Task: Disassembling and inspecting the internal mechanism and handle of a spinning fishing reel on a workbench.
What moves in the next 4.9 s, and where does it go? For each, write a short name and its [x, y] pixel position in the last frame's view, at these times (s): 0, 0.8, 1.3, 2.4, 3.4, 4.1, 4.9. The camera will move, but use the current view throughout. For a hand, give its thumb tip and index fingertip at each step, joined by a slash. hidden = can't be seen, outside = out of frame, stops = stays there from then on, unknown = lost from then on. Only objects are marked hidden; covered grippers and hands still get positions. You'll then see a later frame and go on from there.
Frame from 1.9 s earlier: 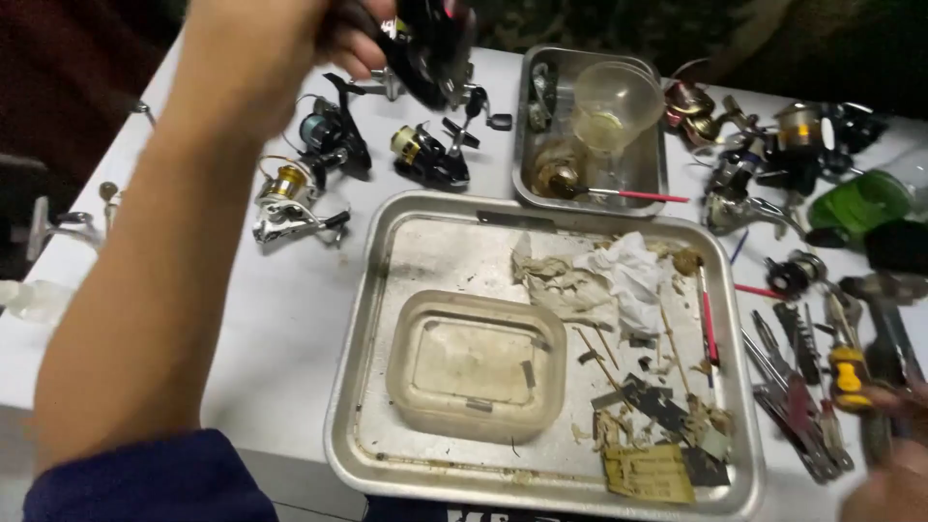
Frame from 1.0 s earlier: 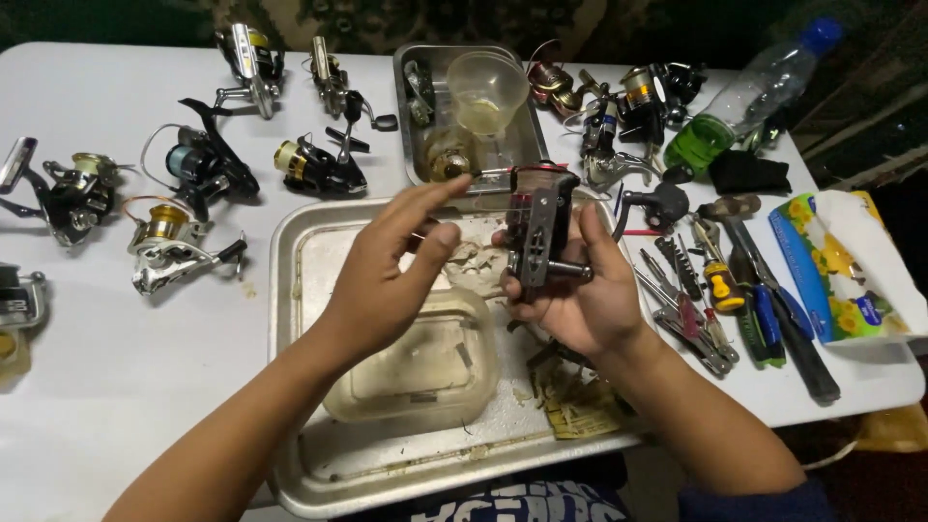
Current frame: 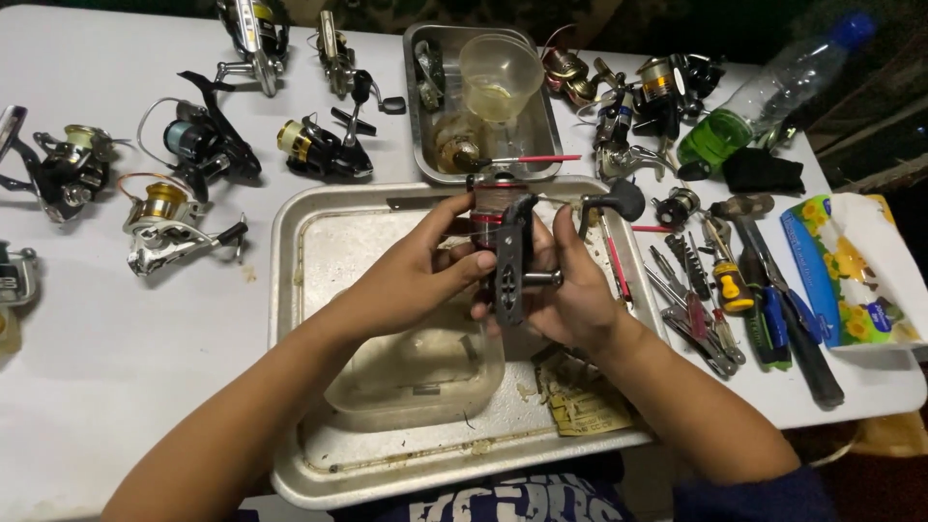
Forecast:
black and red spinning reel: [505, 235] [457, 198] [454, 199] [463, 208] [455, 165] [506, 182] [469, 193]
small round black reel handle cap: hidden hidden hidden hidden [454, 220] [526, 224] [492, 236]
left hand: [503, 270]/[495, 197] [477, 180]/[464, 163] [471, 177]/[459, 157] [491, 218]/[461, 153] [435, 160]/[427, 119] [455, 191]/[429, 140] [469, 185]/[436, 149]
right hand: [573, 204]/[488, 211] [484, 247]/[489, 190] [497, 256]/[514, 218] [544, 205]/[513, 223] [582, 186]/[539, 163] [604, 157]/[572, 163] [569, 148]/[536, 153]

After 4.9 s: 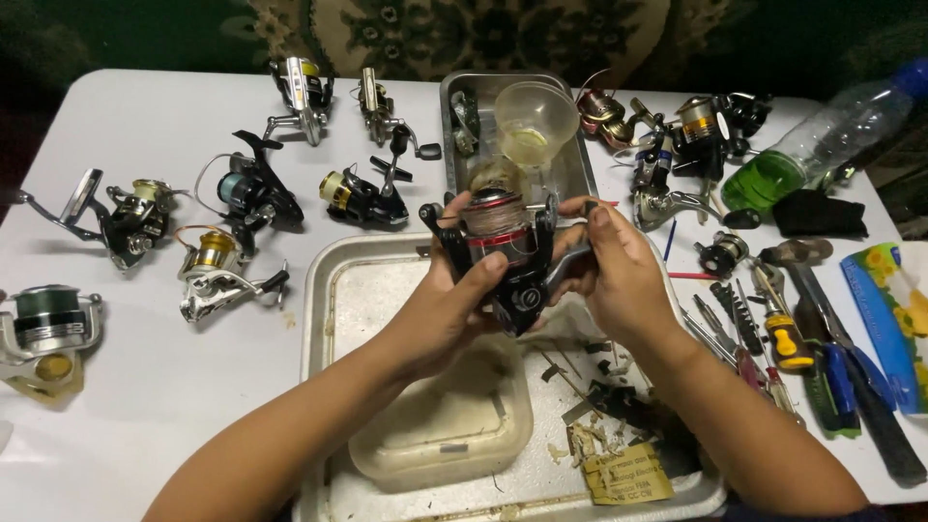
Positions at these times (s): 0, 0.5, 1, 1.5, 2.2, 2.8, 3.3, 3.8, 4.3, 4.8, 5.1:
black and red spinning reel: [503, 254] [473, 238] [493, 268] [489, 245] [497, 245] [485, 228] [440, 215] [490, 250] [508, 279] [521, 263] [485, 215]
small round black reel handle cap: [526, 299] [519, 271] [526, 278] [533, 285] [518, 279] [506, 273] [450, 259] hidden hidden hidden hidden
left hand: [504, 257]/[470, 208] [474, 266]/[423, 201] [496, 318]/[454, 246] [487, 280]/[440, 206] [500, 280]/[451, 208] [481, 246]/[453, 193] [406, 193]/[461, 207] [481, 308]/[470, 201] [505, 337]/[514, 247] [505, 326]/[535, 224] [488, 255]/[498, 185]
right hand: [608, 208]/[572, 209] [513, 308]/[541, 265] [535, 320]/[557, 294] [531, 304]/[545, 270] [521, 316]/[549, 276] [521, 289]/[507, 277] [566, 251]/[567, 201] [569, 238]/[551, 214] [584, 233]/[563, 208] [597, 208]/[587, 174] [571, 214]/[554, 195]

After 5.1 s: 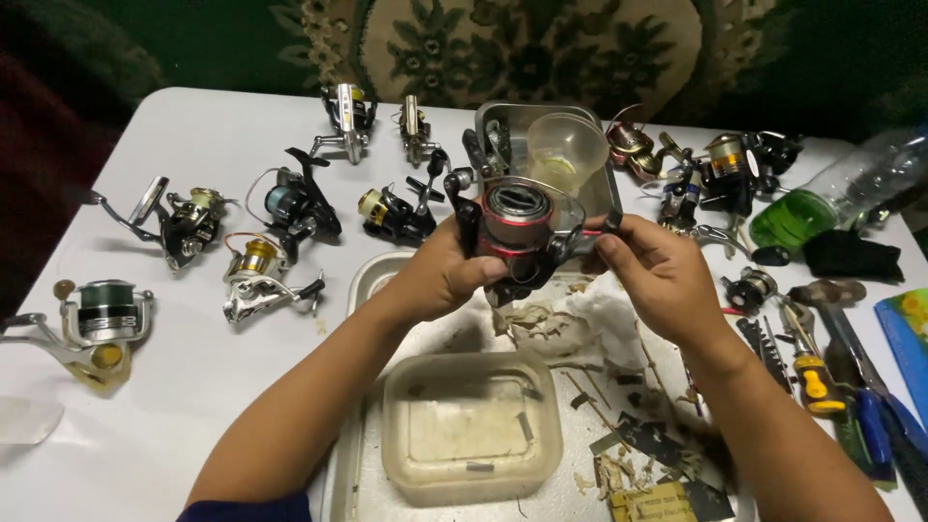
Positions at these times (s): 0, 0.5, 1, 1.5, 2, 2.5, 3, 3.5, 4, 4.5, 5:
black and red spinning reel: [518, 236] [528, 242] [532, 244] [533, 246] [540, 250] [558, 265] stops
left hand: [521, 274]/[532, 210] [537, 262]/[536, 228] [537, 269]/[530, 229] [506, 260]/[516, 245] [536, 272]/[539, 238] [563, 286]/[563, 249] [561, 288]/[565, 256] [565, 287]/[562, 250] [568, 286]/[562, 245] stops
right hand: [600, 240]/[584, 221] [605, 244]/[585, 234] [604, 245]/[584, 236] [605, 246]/[581, 242] [609, 244]/[600, 231] [595, 300]/[601, 273] [593, 299]/[590, 277] [595, 299]/[589, 277] [596, 299]/[588, 276] [595, 295]/[587, 274] [593, 297]/[596, 276]

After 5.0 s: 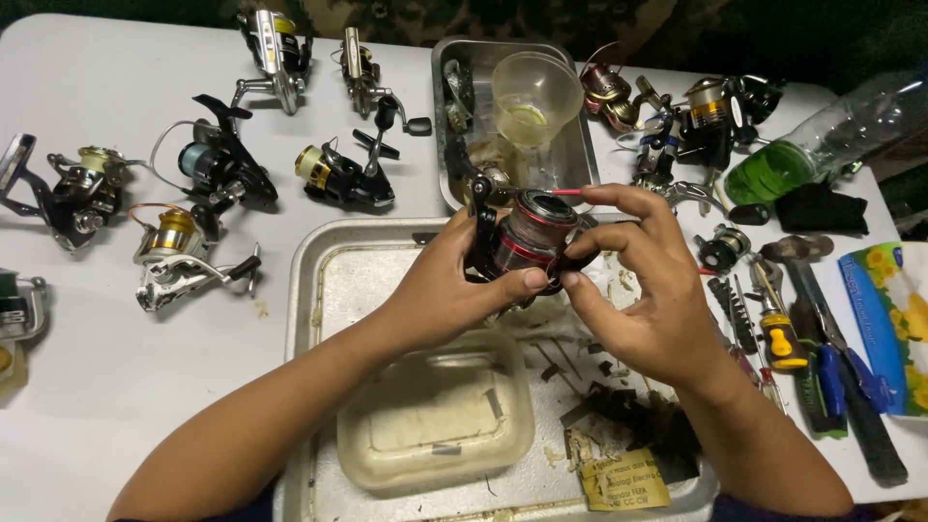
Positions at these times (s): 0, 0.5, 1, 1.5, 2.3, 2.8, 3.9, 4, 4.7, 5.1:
black and red spinning reel: [531, 242] [528, 239] [521, 235] [515, 231] [501, 210] [458, 180] [456, 187] [459, 186] [472, 200] [471, 195]
translucent rectangular plastic tub: [435, 412] [435, 412] [435, 412] [435, 412] [435, 412] [436, 410] [450, 452] stops
left hand: [543, 273]/[537, 212] [535, 267]/[526, 215] [514, 255]/[510, 231] [519, 254]/[500, 217] [509, 231]/[502, 203] [465, 199]/[469, 170] [472, 205]/[461, 184] [467, 207]/[459, 191] [485, 223]/[475, 194] [488, 222]/[472, 188]
right hand: [571, 278]/[575, 254] [592, 274]/[612, 258] [627, 257]/[633, 250] [639, 219]/[617, 225] [603, 237]/[612, 196] [493, 359]/[476, 312] [484, 242]/[498, 227] [478, 246]/[497, 230] [486, 246]/[509, 244] [495, 251]/[519, 233]

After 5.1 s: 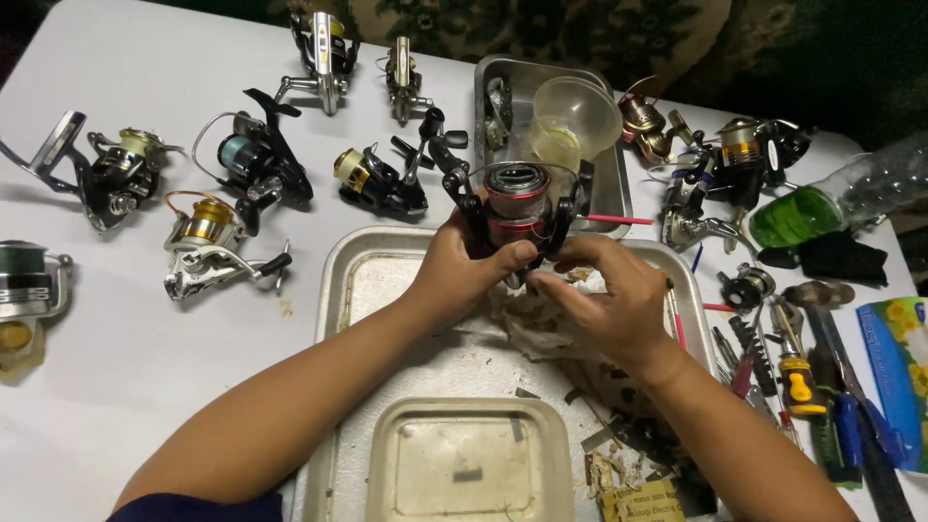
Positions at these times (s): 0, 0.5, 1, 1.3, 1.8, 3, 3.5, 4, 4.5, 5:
black and red spinning reel: [519, 215] [514, 212] [510, 219] [513, 227] [470, 190] [461, 184] [463, 186] [470, 187] [471, 189] [479, 195]
crumpled stained tissue: [534, 325] [534, 325] [534, 325] [534, 325] [534, 325] [497, 303] [539, 309] [539, 308] [510, 332] [510, 332]
small round black reel handle cap: hidden hidden hidden hidden hidden hidden hidden hidden [600, 279] [514, 239]
left hand: [535, 244]/[518, 207] [523, 238]/[515, 219] [486, 209]/[527, 218] [495, 220]/[531, 224] [465, 201]/[494, 177] [453, 191]/[467, 169] [454, 192]/[475, 179] [462, 194]/[482, 187] [459, 196]/[483, 189] [465, 198]/[492, 189]
right hand: [537, 272]/[563, 256] [575, 239]/[582, 229] [602, 236]/[625, 175] [598, 239]/[599, 185] [675, 190]/[761, 132] [502, 327]/[503, 310] [550, 292]/[545, 277] [571, 313]/[559, 295] [579, 310]/[572, 275] [504, 257]/[520, 225]

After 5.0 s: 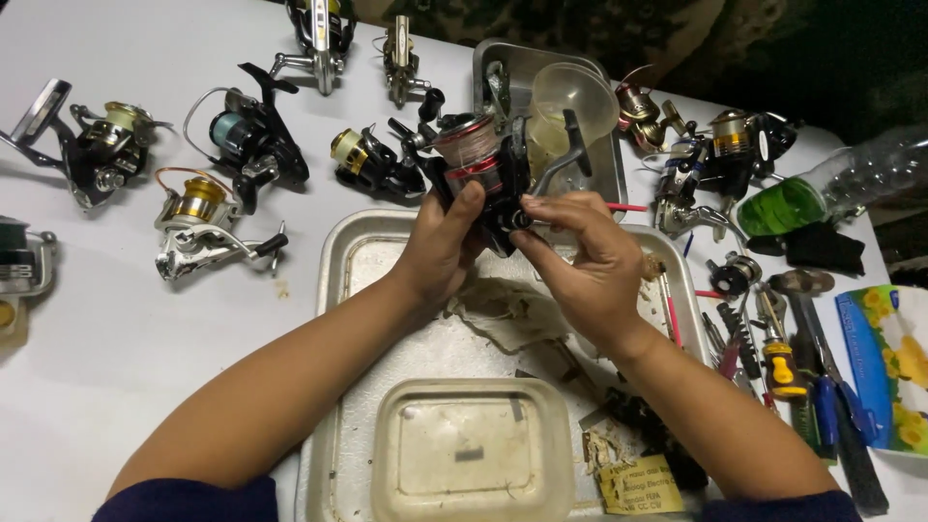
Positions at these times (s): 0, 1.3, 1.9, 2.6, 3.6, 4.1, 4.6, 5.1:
black and red spinning reel: [486, 174] [512, 178] [514, 178] [512, 181] [514, 180] [515, 179] [518, 185] [517, 188]
small round black reel handle cap: [519, 219] hidden hidden hidden hidden hidden hidden [551, 233]
left hand: [473, 177]/[498, 169] [534, 206]/[512, 161] [534, 214]/[512, 171] [532, 219]/[512, 178] [536, 213]/[508, 168] [538, 215]/[511, 165] [541, 231]/[516, 178] [528, 218]/[520, 190]
right hand: [508, 237]/[526, 204] [543, 228]/[548, 215] [543, 228]/[550, 212] [546, 231]/[552, 216] [559, 229]/[566, 207] [547, 232]/[557, 213] [544, 234]/[557, 218] [543, 243]/[561, 222]

